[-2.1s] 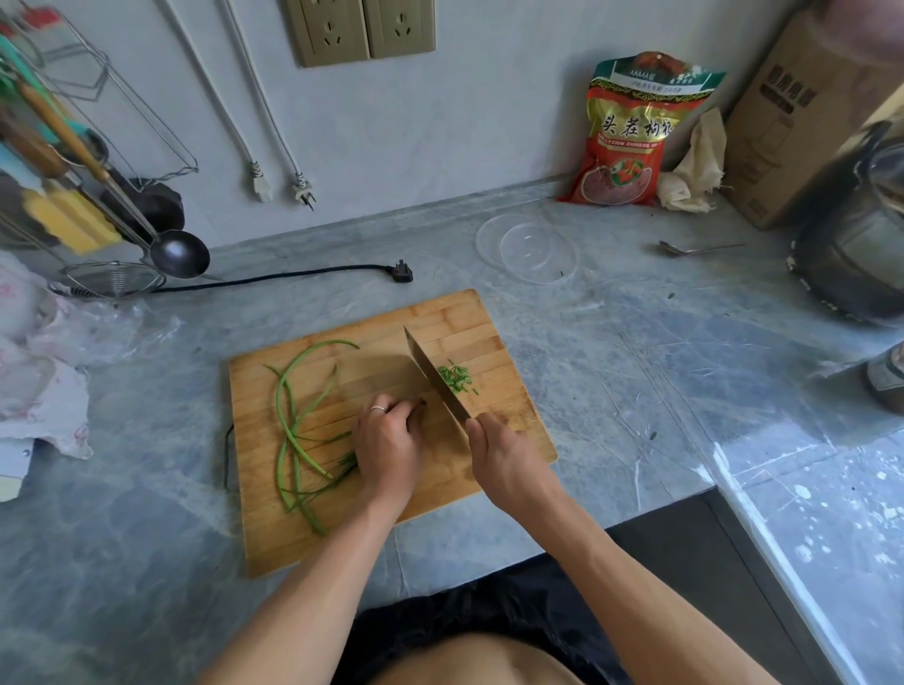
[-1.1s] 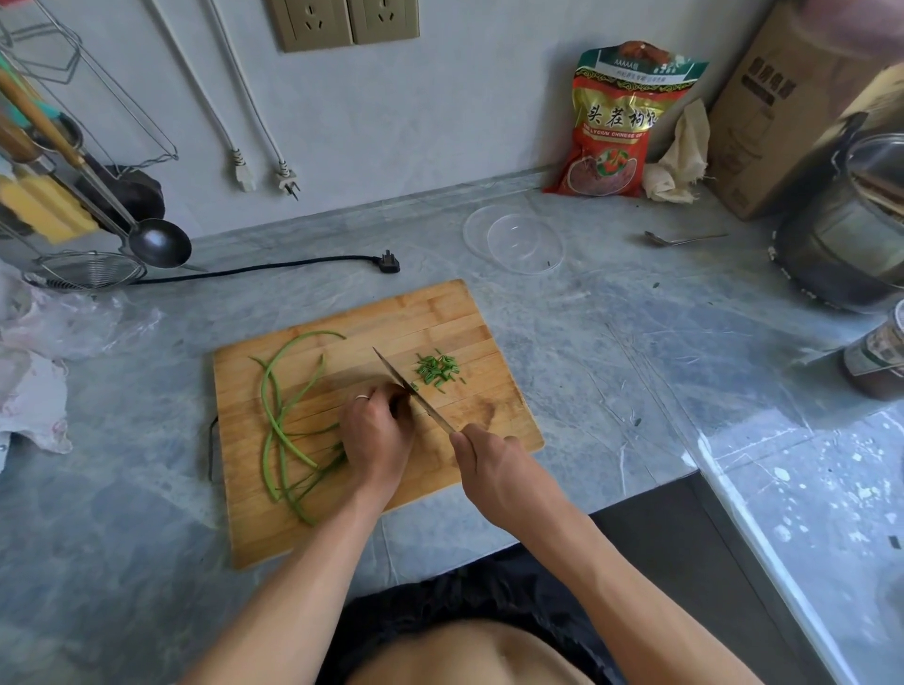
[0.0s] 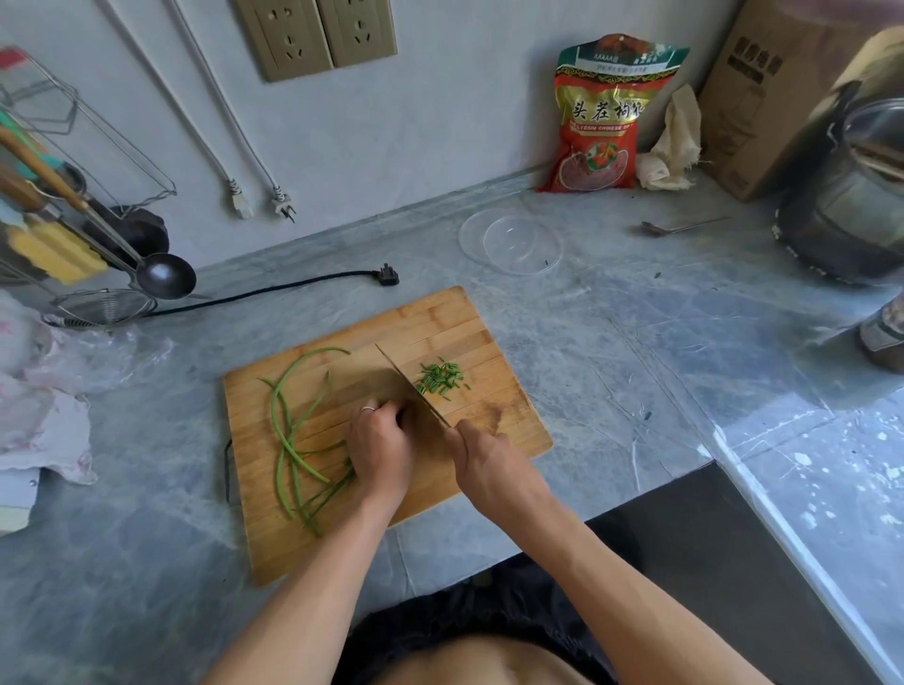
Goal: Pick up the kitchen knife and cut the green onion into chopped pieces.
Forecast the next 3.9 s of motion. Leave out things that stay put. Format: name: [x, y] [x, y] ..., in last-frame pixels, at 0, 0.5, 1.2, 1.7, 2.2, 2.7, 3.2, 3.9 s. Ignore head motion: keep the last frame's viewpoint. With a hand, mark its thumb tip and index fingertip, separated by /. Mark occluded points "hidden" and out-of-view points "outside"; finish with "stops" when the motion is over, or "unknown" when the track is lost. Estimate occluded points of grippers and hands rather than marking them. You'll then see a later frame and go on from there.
steel kitchen cleaver: [415, 390] [428, 391] [422, 404] [418, 403] [420, 405] [406, 396] [427, 385] [422, 407]
right hand: [448, 427]/[465, 455] [466, 429]/[484, 463] [461, 439]/[483, 472] [460, 438]/[480, 468] [460, 443]/[481, 471] [443, 435]/[461, 458] [465, 419]/[482, 453] [462, 443]/[482, 473]

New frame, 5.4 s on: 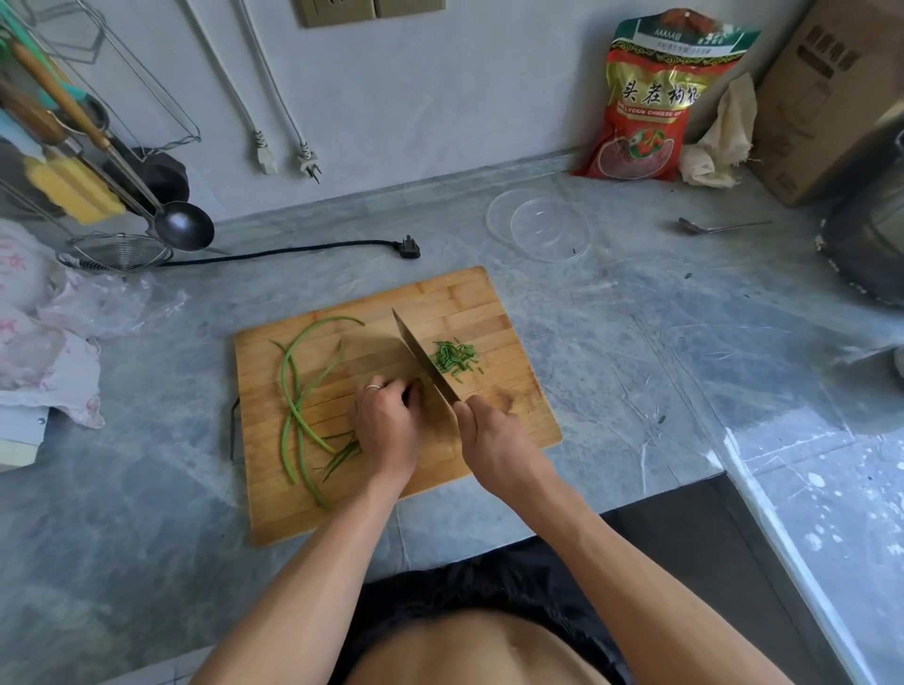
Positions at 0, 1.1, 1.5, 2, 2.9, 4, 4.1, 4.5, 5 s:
steel kitchen cleaver: [428, 363] [430, 391] [431, 387] [433, 388] [429, 374] [397, 351] [410, 365] [435, 356] [436, 374]
right hand: [459, 401]/[469, 431] [469, 432]/[484, 462] [466, 431]/[481, 453] [462, 428]/[476, 453] [465, 403]/[477, 438] [430, 391]/[445, 415] [440, 404]/[456, 428] [464, 392]/[473, 425] [472, 409]/[488, 448]

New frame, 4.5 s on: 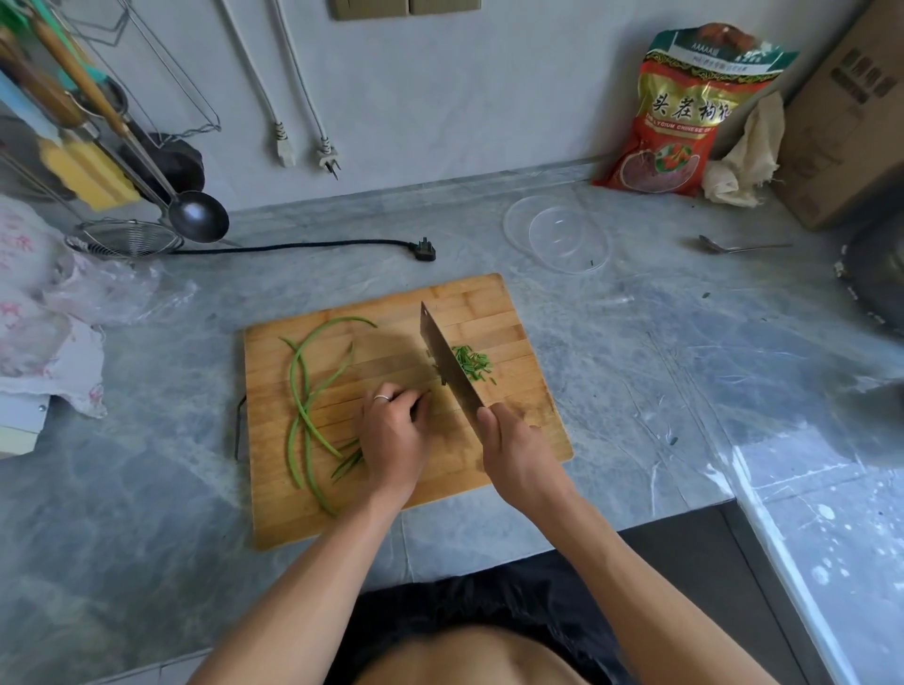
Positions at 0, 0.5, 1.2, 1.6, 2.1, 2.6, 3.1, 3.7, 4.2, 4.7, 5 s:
steel kitchen cleaver: [452, 369] [453, 387] [454, 407] [452, 423] [447, 419] [437, 409] [429, 396] [418, 384] [442, 372] [459, 385] [473, 385]
left hand: [423, 394]/[425, 400] [414, 405]/[419, 396] [411, 410]/[424, 395] [411, 406]/[420, 398] [414, 403]/[418, 400] [415, 407]/[420, 405] [413, 406]/[423, 401] [413, 404]/[422, 405] [417, 404]/[420, 407] [410, 411]/[417, 399] [411, 412]/[418, 401]
right hand: [480, 407]/[488, 441] [488, 426]/[502, 466] [489, 440]/[506, 482] [489, 462]/[509, 503] [485, 458]/[498, 488] [472, 454]/[486, 477] [460, 441]/[478, 466] [452, 427]/[467, 448] [475, 406]/[486, 439] [501, 412]/[503, 456] [516, 409]/[502, 443]

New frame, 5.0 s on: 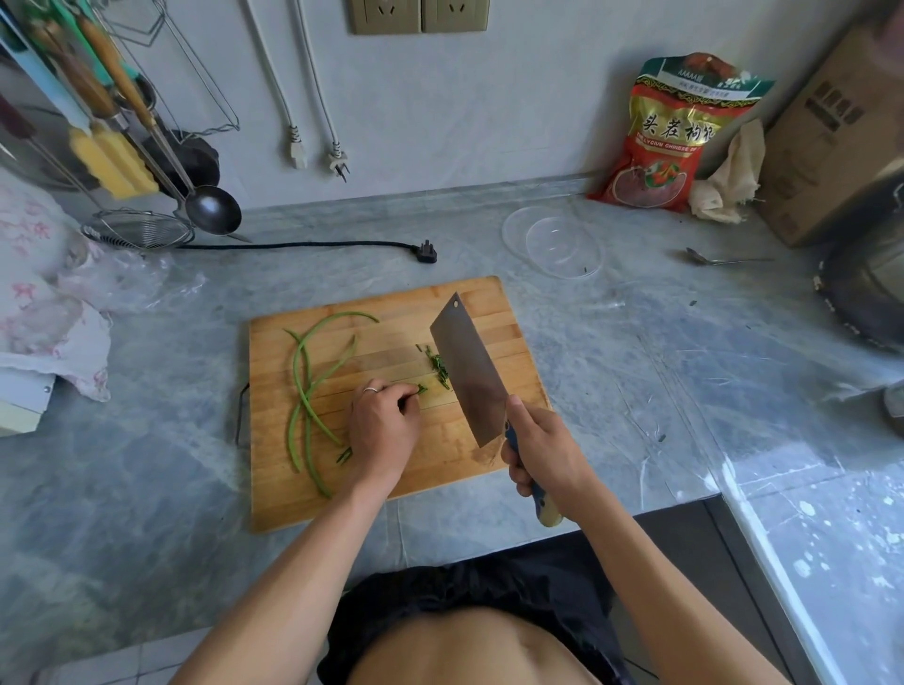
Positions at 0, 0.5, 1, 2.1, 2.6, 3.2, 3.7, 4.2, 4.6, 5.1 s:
steel kitchen cleaver: [472, 371] [430, 393] [427, 394] [417, 396] [416, 389] [421, 383] [420, 383] [397, 342] [397, 309] [414, 353]
bunch of green onion stalks: [415, 391] [404, 404] stops
left hand: [410, 402]/[417, 392] [407, 400]/[413, 400] [405, 402]/[412, 396] [410, 405]/[412, 406] [411, 404]/[414, 407] [405, 401]/[413, 400] [402, 400]/[412, 395] [407, 398]/[416, 399] [408, 401]/[417, 397] [399, 406]/[400, 404]
right hand: [512, 394]/[499, 427] [474, 428]/[494, 466] [469, 435]/[492, 472] [455, 438]/[473, 454] [453, 432]/[472, 449] [456, 420]/[469, 446] [457, 421]/[471, 444] [431, 373]/[440, 399] [429, 340]/[430, 373] [448, 381]/[452, 417]

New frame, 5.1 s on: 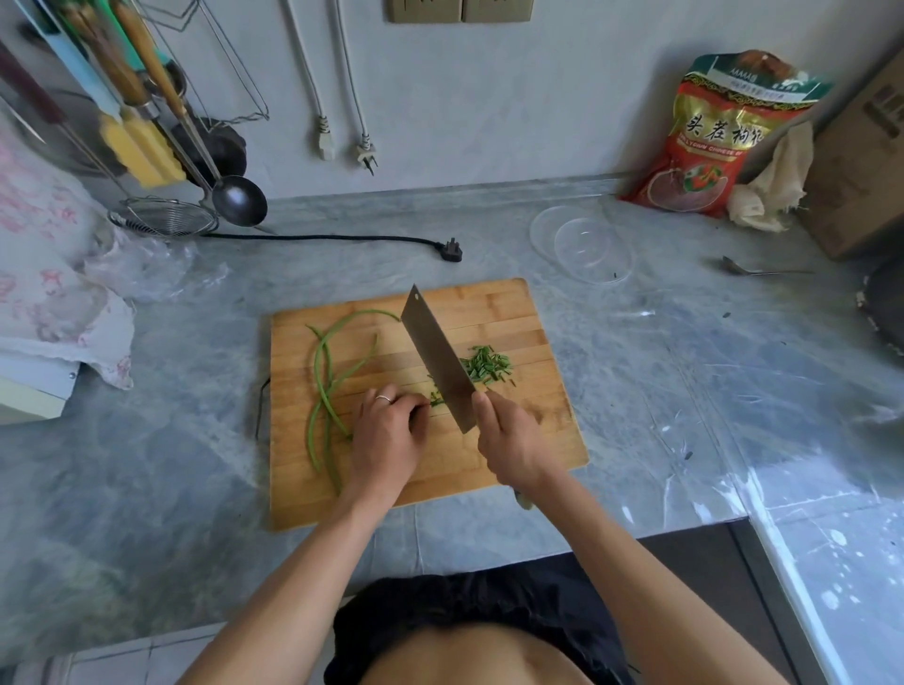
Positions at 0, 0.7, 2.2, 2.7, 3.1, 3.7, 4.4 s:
steel kitchen cleaver: [441, 360] [420, 360] [447, 382] [462, 394] [467, 401] [466, 366] [479, 364]
right hand: [474, 391]/[477, 428] [451, 397]/[460, 427] [486, 401]/[486, 440] [503, 411]/[502, 452] [509, 419]/[508, 457] [505, 388]/[497, 423] [513, 394]/[511, 432]

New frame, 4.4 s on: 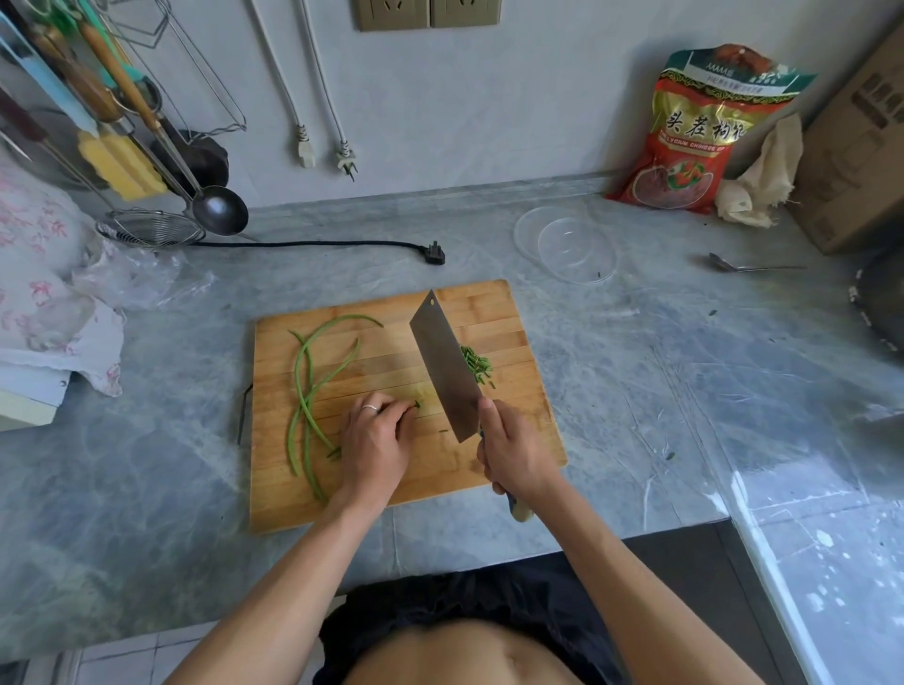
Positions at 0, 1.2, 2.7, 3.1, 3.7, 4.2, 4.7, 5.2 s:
steel kitchen cleaver: [449, 367] [436, 385] [436, 394] [432, 393] [443, 378] [447, 395] [443, 402] [441, 402]
left hand: [405, 415]/[406, 407] [411, 404]/[417, 398] [416, 401]/[422, 405] [416, 400]/[423, 401] [420, 401]/[422, 405] [414, 404]/[419, 400] stops
right hand: [482, 396]/[482, 435] [477, 416]/[490, 449] [475, 434]/[491, 458] [469, 432]/[487, 454] [477, 413]/[489, 443] [487, 429]/[501, 466] [486, 436]/[506, 469] [484, 445]/[503, 466]

